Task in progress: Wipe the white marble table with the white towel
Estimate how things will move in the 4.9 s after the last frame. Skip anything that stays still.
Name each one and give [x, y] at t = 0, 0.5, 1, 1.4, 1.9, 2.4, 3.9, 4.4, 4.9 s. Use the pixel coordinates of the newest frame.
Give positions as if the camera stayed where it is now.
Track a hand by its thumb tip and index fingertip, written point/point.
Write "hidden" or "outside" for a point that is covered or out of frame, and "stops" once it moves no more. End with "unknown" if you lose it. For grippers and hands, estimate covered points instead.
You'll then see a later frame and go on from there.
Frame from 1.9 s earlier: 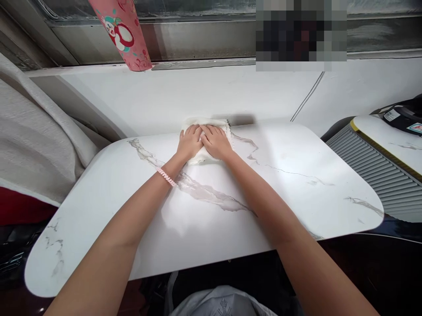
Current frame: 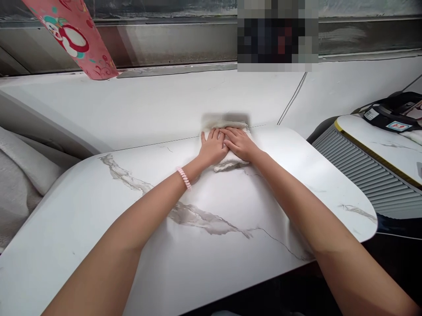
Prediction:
white towel: [228, 147] [231, 152] [263, 208] [291, 230] [262, 174] [254, 144] [319, 207] [310, 178] [281, 140]
left hand: [227, 142]/[225, 132] [232, 148]/[229, 137] [270, 204]/[261, 179] [299, 227]/[286, 193] [268, 170]/[261, 153] [256, 140]/[254, 129] [328, 207]/[316, 181] [317, 178]/[307, 159] [289, 136]/[284, 128]
right hand: [225, 141]/[219, 131] [231, 147]/[225, 137] [267, 207]/[254, 182] [292, 230]/[278, 200] [264, 169]/[255, 155] [253, 137]/[247, 129] [323, 207]/[311, 182] [311, 176]/[300, 158] [286, 131]/[278, 126]

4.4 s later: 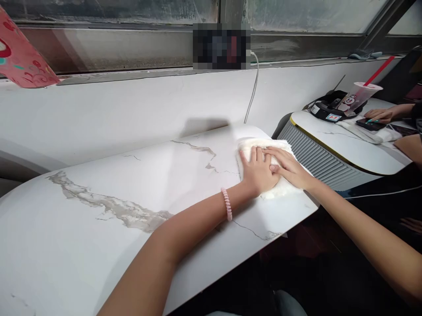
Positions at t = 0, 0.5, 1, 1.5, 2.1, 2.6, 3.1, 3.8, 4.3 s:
white towel: [270, 168] [247, 137] [247, 135] [260, 148] [283, 188] [265, 192] [234, 153] [218, 144] [223, 189]
left hand: [275, 167]/[267, 151] [252, 133]/[248, 127] [251, 131]/[247, 125] [265, 146]/[258, 135] [292, 184]/[281, 163] [272, 189]/[263, 169] [237, 149]/[236, 139] [220, 141]/[217, 132] [227, 183]/[222, 165]
right hand: [269, 166]/[261, 152] [249, 129]/[243, 125] [248, 129]/[243, 122] [260, 143]/[255, 134] [287, 183]/[279, 163] [264, 186]/[258, 169] [234, 147]/[229, 139] [217, 139]/[212, 133] [222, 181]/[214, 167]

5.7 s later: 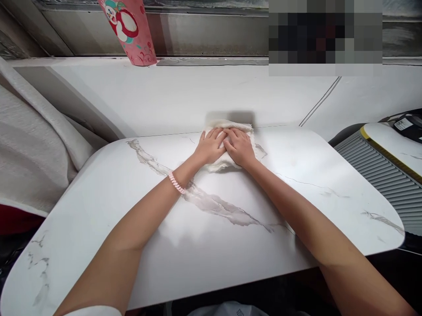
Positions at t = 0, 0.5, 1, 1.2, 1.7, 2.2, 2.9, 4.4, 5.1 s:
white towel: [228, 147] [223, 144] [217, 208] [201, 248] [172, 187] [175, 148] [151, 186] [125, 152] [108, 173]
left hand: [227, 144]/[228, 133] [222, 140]/[222, 130] [217, 206]/[216, 181] [198, 246]/[202, 211] [169, 188]/[175, 168] [172, 147]/[178, 137] [144, 188]/[149, 169] [120, 152]/[129, 140] [100, 176]/[108, 160]
right hand: [226, 140]/[223, 131] [220, 136]/[218, 128] [213, 205]/[210, 182] [192, 251]/[189, 217] [164, 185]/[165, 168] [169, 143]/[169, 134] [136, 188]/[136, 170] [108, 149]/[117, 137] [89, 173]/[91, 158]

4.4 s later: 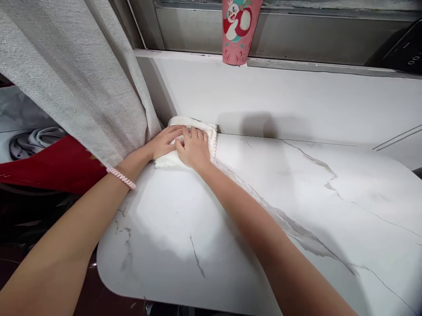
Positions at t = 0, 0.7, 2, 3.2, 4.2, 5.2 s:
white towel: [187, 143] [174, 161] [218, 151] [261, 280] [258, 149] [310, 273]
left hand: [184, 143]/[190, 133] [168, 162]/[173, 148] [216, 147]/[217, 137] [246, 268]/[254, 233] [259, 145]/[256, 133] [305, 265]/[302, 226]
right hand: [177, 139]/[184, 128] [163, 159]/[164, 144] [213, 145]/[214, 134] [263, 296]/[254, 241] [260, 142]/[254, 131] [317, 284]/[305, 233]

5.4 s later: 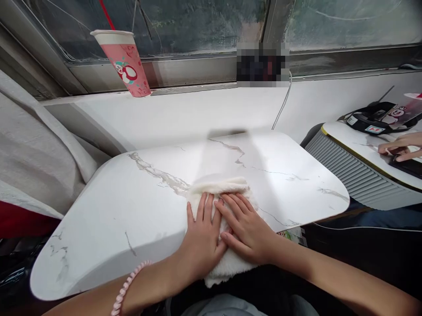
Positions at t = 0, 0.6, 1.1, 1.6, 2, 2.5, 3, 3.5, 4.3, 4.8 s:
white towel: [222, 230] [222, 162] [226, 146] [241, 175] [276, 204] [250, 153] [246, 141] [258, 157] [306, 171] [275, 141]
left hand: [225, 229]/[223, 201] [224, 160]/[222, 149] [226, 143]/[224, 135] [247, 172]/[242, 159] [285, 206]/[275, 182] [252, 150]/[251, 141] [250, 135]/[248, 130] [262, 153]/[258, 144] [316, 171]/[309, 158] [279, 137]/[276, 133]
right hand: [220, 235]/[212, 204] [221, 159]/[218, 149] [224, 140]/[221, 134] [243, 171]/[236, 160] [278, 204]/[270, 182] [250, 148]/[245, 141] [247, 134]/[244, 128] [260, 151]/[254, 144] [312, 167]/[302, 157] [279, 134]/[271, 130]

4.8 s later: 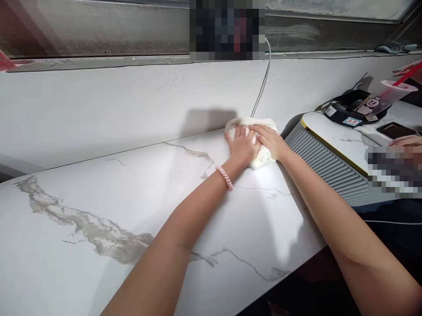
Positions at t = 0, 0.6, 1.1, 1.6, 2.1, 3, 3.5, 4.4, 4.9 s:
white towel: [253, 142] [246, 137] [271, 167] [283, 218] [237, 183] [222, 145] [222, 200] [184, 184] [180, 156]
left hand: [257, 139]/[253, 131] [252, 131]/[247, 124] [278, 165]/[271, 149] [292, 217]/[282, 186] [246, 181]/[244, 162] [225, 138]/[223, 129] [231, 195]/[224, 173] [181, 173]/[186, 162] [177, 144]/[181, 139]
right hand: [257, 135]/[247, 129] [251, 129]/[244, 123] [279, 162]/[269, 148] [290, 219]/[282, 188] [244, 178]/[240, 161] [222, 136]/[220, 128] [227, 196]/[223, 172] [180, 170]/[177, 167] [174, 140]/[174, 138]

